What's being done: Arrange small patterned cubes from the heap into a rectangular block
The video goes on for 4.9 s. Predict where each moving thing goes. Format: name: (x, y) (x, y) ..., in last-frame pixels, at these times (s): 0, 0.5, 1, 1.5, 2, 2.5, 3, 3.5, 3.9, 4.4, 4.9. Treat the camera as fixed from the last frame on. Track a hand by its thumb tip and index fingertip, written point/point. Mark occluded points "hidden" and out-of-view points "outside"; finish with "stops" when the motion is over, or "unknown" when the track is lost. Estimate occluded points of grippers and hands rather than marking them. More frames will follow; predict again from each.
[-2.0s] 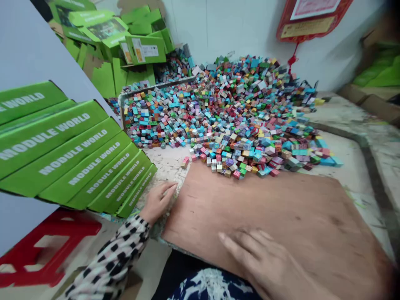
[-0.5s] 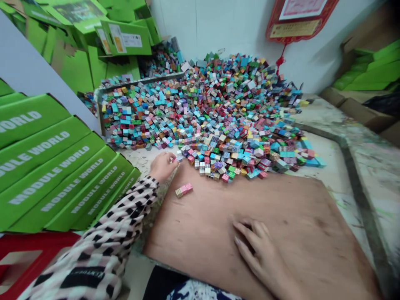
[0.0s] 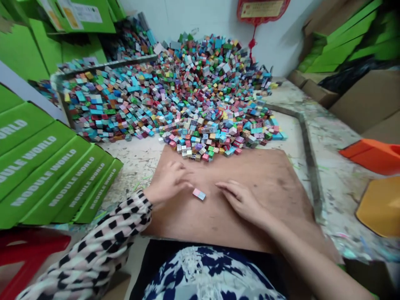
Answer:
pink and beige cube strip: (175, 181) (183, 187) (194, 198) (201, 203) (201, 199) (206, 202) (206, 202) (205, 202) (205, 202) (209, 205) (206, 203)
blue and pink cube pair: (199, 194) (203, 201) (203, 198) (210, 204) (212, 193) (218, 201) (218, 201) (214, 201) (215, 203) (215, 206) (220, 204)
left hand: (190, 184)/(193, 174) (187, 187)/(187, 189) (192, 202)/(194, 194) (199, 208)/(202, 199) (199, 209)/(201, 194) (207, 209)/(207, 195) (215, 204)/(215, 198) (211, 209)/(211, 195) (201, 204)/(205, 198) (209, 206)/(210, 203) (200, 209)/(203, 195)
right hand: (224, 190)/(213, 187) (207, 199)/(209, 201) (206, 203)/(205, 201) (205, 210)/(205, 201) (214, 202)/(207, 184) (241, 236)/(224, 227) unknown

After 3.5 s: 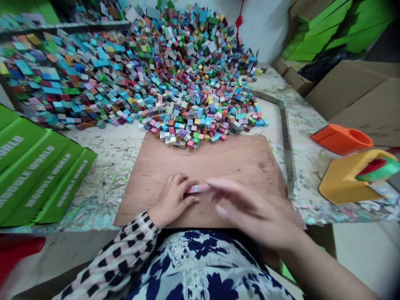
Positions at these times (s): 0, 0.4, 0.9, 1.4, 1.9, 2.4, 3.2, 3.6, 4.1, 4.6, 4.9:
blue and pink cube pair: (199, 188) (199, 190) (200, 193) (205, 190) (205, 191) (204, 191) hidden hidden (205, 196) stops
green and pink cube pair: hidden hidden hidden hidden hidden hidden hidden hidden hidden (194, 142) (190, 150)
left hand: (195, 197)/(195, 183) (186, 192)/(190, 186) (193, 194)/(195, 190) (184, 197)/(188, 183) (184, 197)/(185, 185) (184, 195)/(185, 187) (184, 197)/(185, 187) (181, 197)/(185, 187) (183, 192)/(184, 177) (195, 146)/(194, 140) (190, 154)/(193, 148)
right hand: (218, 202)/(205, 184) (199, 195)/(197, 189) (197, 195)/(197, 195) (210, 197)/(206, 187) (209, 196)/(206, 187) (216, 196)/(206, 194) (195, 195)/(188, 193) (188, 198)/(182, 192) (202, 183)/(198, 176) (198, 141)/(192, 134) (206, 145)/(204, 141)

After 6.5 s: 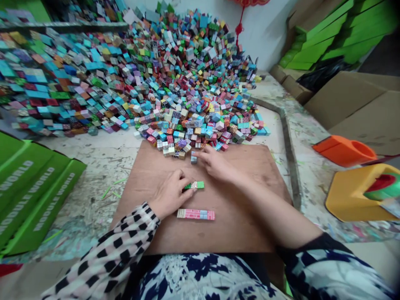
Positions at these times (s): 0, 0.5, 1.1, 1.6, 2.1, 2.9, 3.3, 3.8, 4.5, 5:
green and pink cube pair: (188, 186) (190, 185) (191, 183) (179, 183) (189, 202) (187, 203) (187, 205) (185, 206) (182, 204) (182, 204)
green and spotted cube pair: (198, 185) (194, 183) (196, 183) (191, 183) (202, 204) (201, 205) (200, 206) (195, 205) stops
light blue cube: (194, 157) (206, 182) (201, 182) (206, 193) (212, 206) hidden hidden hidden (207, 203) (207, 203)
purple and speckled cube pair: hidden hidden hidden hidden hidden hidden hidden hidden (180, 148) (187, 169)
pale green-white cube: hidden hidden hidden hidden hidden hidden hidden hidden (170, 155) (165, 168)
left hand: (193, 190)/(194, 184) (193, 186)/(193, 181) (197, 185)/(197, 178) (179, 187)/(183, 178) (189, 216)/(194, 198) (183, 220)/(191, 197) (186, 217)/(194, 205) (187, 219)/(190, 197) (172, 159)/(173, 151) (164, 174)/(170, 165)
right hand: (200, 163)/(191, 158) (207, 183)/(207, 184) (205, 185)/(202, 183) (197, 188)/(194, 183) (206, 220)/(201, 201) (203, 222)/(201, 196) (200, 220)/(197, 206) (199, 219)/(192, 199) (180, 152)/(177, 146) (182, 176)/(185, 172)

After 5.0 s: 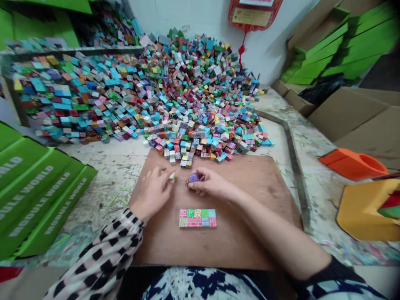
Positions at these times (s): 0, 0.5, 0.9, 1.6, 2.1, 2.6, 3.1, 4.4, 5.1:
blue and white patterned cube: (218, 181) (218, 181) (218, 181) (218, 181) (218, 181) (219, 183) (213, 199) hidden hidden
purple and speckled cube pair: (194, 178) (189, 178) (189, 179) (184, 187) (189, 190) (192, 196) (192, 197) (189, 204) (192, 207)
grey-blue and cream cube pair: (189, 185) (193, 186) (193, 189) (194, 187) (195, 191) (203, 197) (203, 197) (202, 203) (202, 206)
left hand: (171, 181)/(177, 172) (188, 179)/(193, 172) (183, 180)/(192, 175) (182, 189)/(188, 187) (185, 194)/(193, 186) (192, 199)/(197, 192) (194, 200)/(199, 196) (191, 225)/(184, 188) (188, 228)/(189, 199)
right hand: (189, 184)/(192, 180) (192, 191)/(186, 176) (196, 195)/(190, 185) (195, 190)/(197, 191) (198, 195)/(194, 189) (216, 190)/(209, 184) (215, 202)/(208, 200) (201, 235)/(202, 194) (199, 210)/(194, 194)

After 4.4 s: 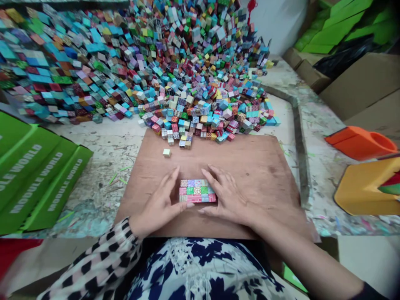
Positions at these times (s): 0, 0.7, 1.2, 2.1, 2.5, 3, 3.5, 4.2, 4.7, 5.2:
yellow, pink and grey cube cluster: hidden (185, 140) (183, 141) (179, 167) (181, 167) (180, 167) (181, 168) (179, 169) (175, 171) (175, 171)
teal grey cube: hidden hidden hidden (179, 142) (180, 144) (195, 165) (191, 168) (192, 168) (189, 171) (189, 171)
black and cream patterned cube: hidden hidden hidden (182, 137) (187, 145) (194, 155) (193, 157) (190, 162) (187, 165) (187, 165)
left hand: (190, 202)/(182, 168) (187, 205)/(187, 178) (176, 157)/(171, 146) (165, 164)/(166, 154) (183, 175)/(181, 161) (182, 173)/(182, 163) (184, 173)/(184, 161) (177, 176)/(181, 162) (172, 174)/(171, 160) (168, 175)/(172, 163)
right hand: (199, 211)/(200, 173) (197, 188)/(192, 174) (190, 142)/(182, 135) (185, 151)/(179, 148) (181, 147)/(178, 143) (196, 165)/(190, 162) (196, 157)/(190, 153) (189, 174)/(185, 164) (181, 159)/(181, 150) (187, 158)/(190, 151)

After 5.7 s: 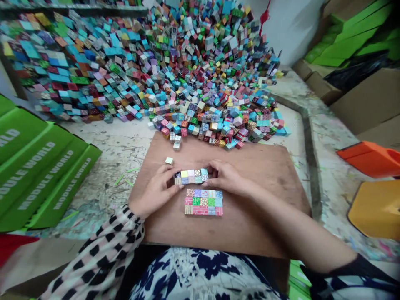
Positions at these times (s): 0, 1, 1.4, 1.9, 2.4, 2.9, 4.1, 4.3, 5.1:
yellow, pink and grey cube cluster: (185, 177) (194, 177) (198, 181) (201, 182) (198, 182) (197, 182) stops
teal grey cube: (198, 180) hidden hidden hidden (213, 186) (211, 186) stops
black and cream patterned cube: (198, 173) (206, 173) (211, 179) (211, 179) (212, 179) (211, 179) stops
light blue patterned cube pair: (204, 174) (212, 175) (218, 181) (218, 181) stops
left hand: (181, 184)/(184, 171) (191, 182)/(200, 171) (194, 182)/(204, 175) (199, 222)/(203, 173) (179, 189)/(179, 165) (178, 185)/(185, 169) (179, 208)/(178, 186) (175, 207)/(171, 185) (176, 205)/(174, 187)
right hand: (203, 186)/(202, 173) (204, 184)/(197, 172) (211, 184)/(204, 177) (209, 224)/(206, 172) (229, 188)/(228, 162) (217, 187)/(216, 164) (242, 207)/(244, 185) (239, 209)/(243, 188) (238, 206)/(238, 186)

